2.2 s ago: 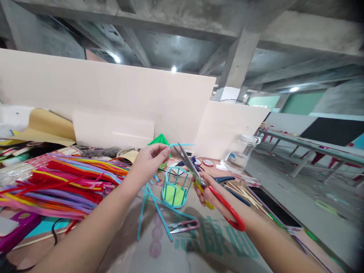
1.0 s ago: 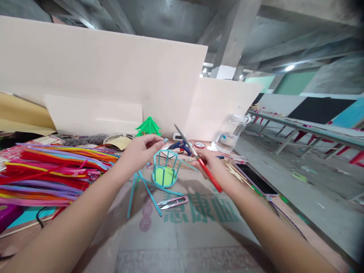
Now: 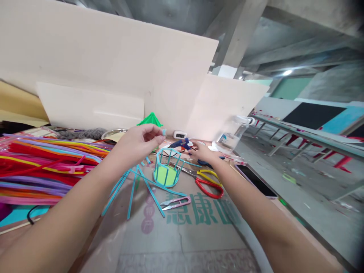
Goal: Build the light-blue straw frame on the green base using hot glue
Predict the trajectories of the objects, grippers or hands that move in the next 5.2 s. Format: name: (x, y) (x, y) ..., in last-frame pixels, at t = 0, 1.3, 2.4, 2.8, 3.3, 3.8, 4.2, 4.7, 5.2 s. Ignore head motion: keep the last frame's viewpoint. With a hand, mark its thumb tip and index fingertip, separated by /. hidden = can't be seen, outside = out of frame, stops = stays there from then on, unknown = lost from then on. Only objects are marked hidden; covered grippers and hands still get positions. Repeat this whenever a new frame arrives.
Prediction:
dark blue hot glue gun: (181, 144) (202, 163) (200, 164) stops
short light-blue straw piece: (164, 132) (163, 147) (163, 157) stops
left hand: (167, 137)/(163, 138) (163, 149)/(162, 151) (162, 158)/(163, 159) stops
right hand: (189, 151)/(190, 144) (198, 170)/(196, 176) (192, 171)/(194, 172) (192, 171)/(191, 169) (191, 171)/(191, 169) (191, 171)/(192, 171) stops

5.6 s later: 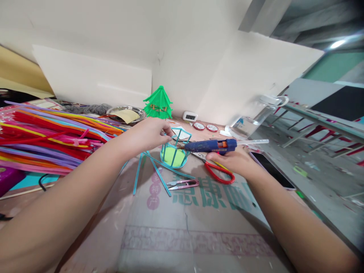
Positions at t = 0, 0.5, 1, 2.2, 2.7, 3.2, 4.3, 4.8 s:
dark blue hot glue gun: (212, 146) (228, 140) (227, 140) (196, 128) stops
short light-blue straw piece: (171, 138) (172, 138) (172, 137) (176, 125) (187, 135) (184, 141) (180, 148) (180, 147)
left hand: (170, 138)/(170, 139) (170, 138)/(170, 139) (170, 137)/(170, 139) (174, 123)/(174, 125) (183, 136)/(184, 137) (181, 143)/(182, 138) (170, 145)/(172, 147) (171, 144)/(172, 147)
right hand: (203, 153)/(203, 154) (217, 148)/(215, 153) (219, 147)/(220, 153) (206, 135)/(209, 132) (195, 138)/(188, 136) (193, 143)/(188, 145) (189, 147)/(185, 150) (189, 148)/(183, 149)

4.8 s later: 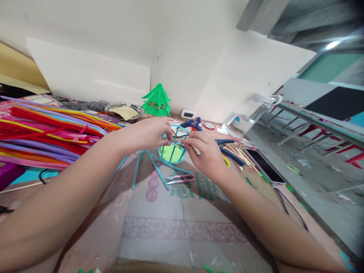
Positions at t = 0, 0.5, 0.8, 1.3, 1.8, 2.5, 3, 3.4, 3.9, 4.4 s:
short light-blue straw piece: (177, 143) (177, 143) (176, 144) (176, 144) (174, 143) (183, 147) (183, 148) (182, 149) (176, 144) (176, 144)
left hand: (170, 140)/(170, 144) (168, 141)/(171, 144) (168, 141)/(171, 144) (168, 141)/(171, 144) (169, 142)/(170, 144) (188, 147)/(185, 145) (186, 144)/(181, 146) (184, 144)/(182, 145) (172, 140)/(174, 139) (169, 141)/(174, 144)
right hand: (187, 143)/(181, 145) (187, 144)/(181, 146) (187, 144)/(180, 146) (184, 146)/(177, 148) (184, 147)/(179, 143) (185, 151)/(182, 152) (184, 152)/(183, 154) (184, 152)/(183, 155) (188, 145)/(184, 140) (185, 148)/(180, 144)

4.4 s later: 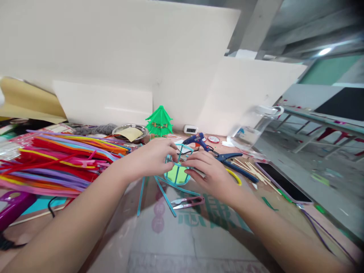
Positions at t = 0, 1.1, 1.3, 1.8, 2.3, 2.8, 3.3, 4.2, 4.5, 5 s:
dark blue hot glue gun: (196, 140) (196, 140) (196, 141) (221, 128) (226, 153) (227, 160) (220, 164) stops
left hand: (172, 163)/(178, 165) (162, 156)/(171, 159) (160, 156)/(172, 158) (179, 153)/(179, 155) (182, 166)/(182, 162) (181, 161)/(180, 162) stops
right hand: (189, 169)/(183, 165) (199, 148)/(201, 142) (199, 148)/(199, 145) (209, 135)/(209, 138) (213, 160)/(212, 162) (219, 166)/(216, 175) (212, 170)/(213, 168) (211, 171)/(210, 167) stops

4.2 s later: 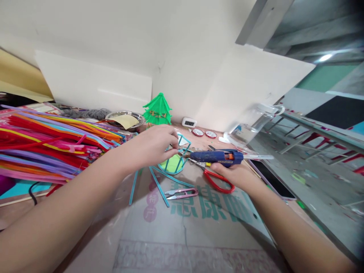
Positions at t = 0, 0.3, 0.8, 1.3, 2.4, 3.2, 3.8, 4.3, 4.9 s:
dark blue hot glue gun: (218, 157) (218, 158) (218, 158) (216, 159) (193, 135) stops
left hand: (178, 150)/(177, 152) (179, 150)/(177, 152) (179, 151)/(178, 154) (179, 151)/(177, 153) (159, 144)/(168, 147) (178, 145)/(181, 146) (182, 153)/(182, 153) (182, 154)/(180, 156) (183, 155)/(179, 157)
right hand: (208, 164)/(206, 160) (207, 163)/(207, 160) (208, 164)/(207, 157) (208, 165)/(209, 169) (191, 140)/(195, 142) (198, 164)/(195, 161) (178, 168)/(175, 167) stops

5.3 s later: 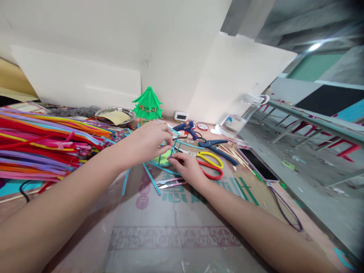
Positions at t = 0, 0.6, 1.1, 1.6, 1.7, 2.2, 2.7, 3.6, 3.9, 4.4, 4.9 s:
left hand: (171, 146)/(169, 149) (164, 141)/(163, 141) (159, 127)/(156, 120) (158, 166)/(164, 142) (160, 167)/(163, 145) (158, 160)/(158, 141) (159, 160)/(153, 137) (168, 157)/(157, 129) stops
right hand: (169, 159)/(167, 161) (169, 159)/(168, 162) (182, 153)/(184, 150) (175, 157)/(171, 152) (176, 156)/(172, 153) (179, 153)/(175, 149) (181, 150)/(177, 149) (175, 149)/(168, 143) (174, 149)/(166, 144) (175, 148)/(168, 143) (183, 151)/(179, 144)

